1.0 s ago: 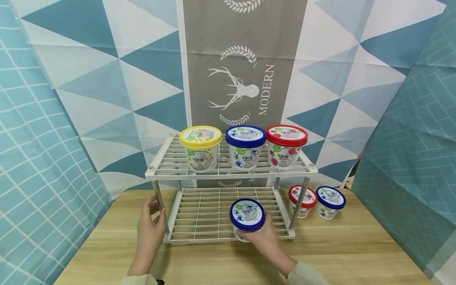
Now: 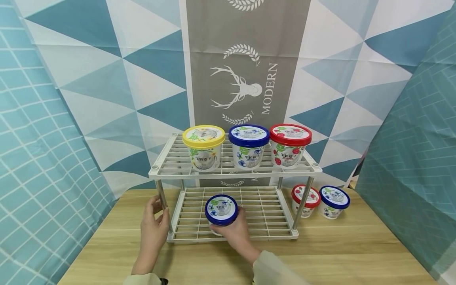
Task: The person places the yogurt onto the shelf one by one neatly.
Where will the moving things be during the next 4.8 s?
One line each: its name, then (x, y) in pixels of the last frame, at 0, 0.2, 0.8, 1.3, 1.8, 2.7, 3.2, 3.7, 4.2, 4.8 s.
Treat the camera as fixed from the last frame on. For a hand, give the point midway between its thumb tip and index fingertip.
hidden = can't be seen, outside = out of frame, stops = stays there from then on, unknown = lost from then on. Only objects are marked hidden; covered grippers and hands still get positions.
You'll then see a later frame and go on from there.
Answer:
blue-lidded yogurt cup: (222, 215) (217, 214) (211, 214) stops
right hand: (218, 218) (214, 217) (206, 218) (208, 224) (223, 221) (331, 217) (345, 214) (339, 207) (336, 205) (335, 204)

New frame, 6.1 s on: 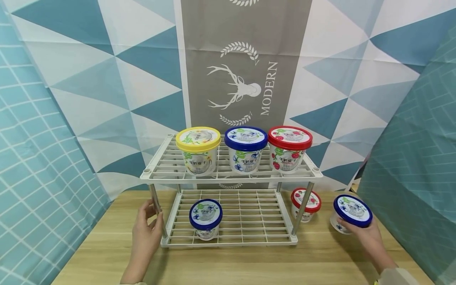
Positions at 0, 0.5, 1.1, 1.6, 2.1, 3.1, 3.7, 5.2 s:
blue-lidded yogurt cup: (351, 214) (348, 216) (345, 218) (342, 219) (340, 221) (335, 224) (331, 229) (317, 235)

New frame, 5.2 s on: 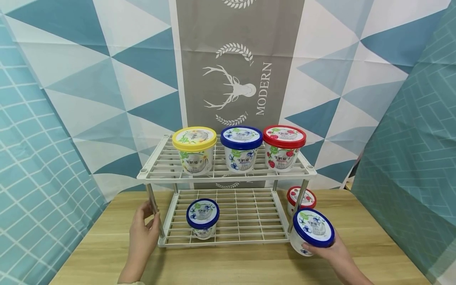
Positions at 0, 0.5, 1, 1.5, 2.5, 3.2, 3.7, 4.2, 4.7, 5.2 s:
blue-lidded yogurt cup: (312, 232) (308, 232) (302, 232) (296, 231) (283, 229) (275, 227) (270, 227) (265, 224) (260, 223) (257, 220)
right hand: (312, 234) (307, 234) (301, 234) (294, 232) (282, 231) (273, 230) (268, 228) (262, 227) (257, 226) (254, 221)

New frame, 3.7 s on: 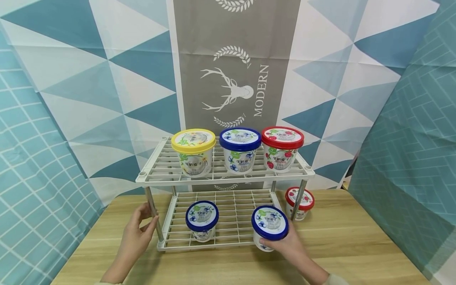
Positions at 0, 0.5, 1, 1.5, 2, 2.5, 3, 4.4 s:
blue-lidded yogurt cup: (269, 227) (265, 225) (259, 224) (257, 221) (250, 219) (245, 218) (239, 218) (236, 218)
right hand: (267, 229) (262, 228) (256, 227) (254, 222) (248, 221) (242, 221) (235, 221) (260, 224)

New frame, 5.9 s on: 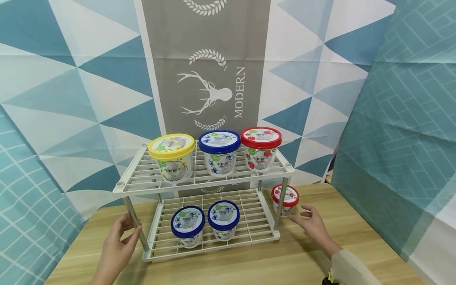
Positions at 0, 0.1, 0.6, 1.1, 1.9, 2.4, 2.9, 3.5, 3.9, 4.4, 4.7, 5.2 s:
red-lidded yogurt cup: (284, 200) (284, 200) (285, 200) (285, 200) (286, 201) (290, 203) (295, 206) (301, 211) (304, 215) (304, 219) (305, 220) (301, 224)
right hand: (294, 213) (294, 213) (291, 207) (285, 205) (285, 203) (289, 203) (294, 206) (303, 213) (306, 217) (307, 223) (307, 224) (301, 226)

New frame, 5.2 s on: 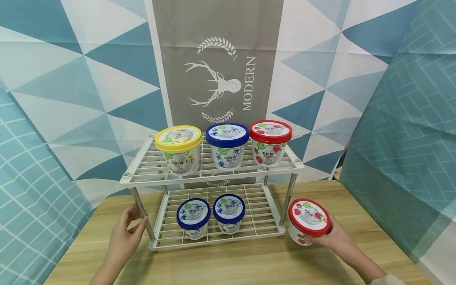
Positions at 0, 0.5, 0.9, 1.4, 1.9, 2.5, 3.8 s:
red-lidded yogurt cup: (308, 222) (297, 224) (291, 223) (281, 225) (269, 224) (262, 220) (261, 213)
right hand: (308, 224) (295, 224) (290, 223) (279, 225) (267, 227) (261, 223) (259, 218)

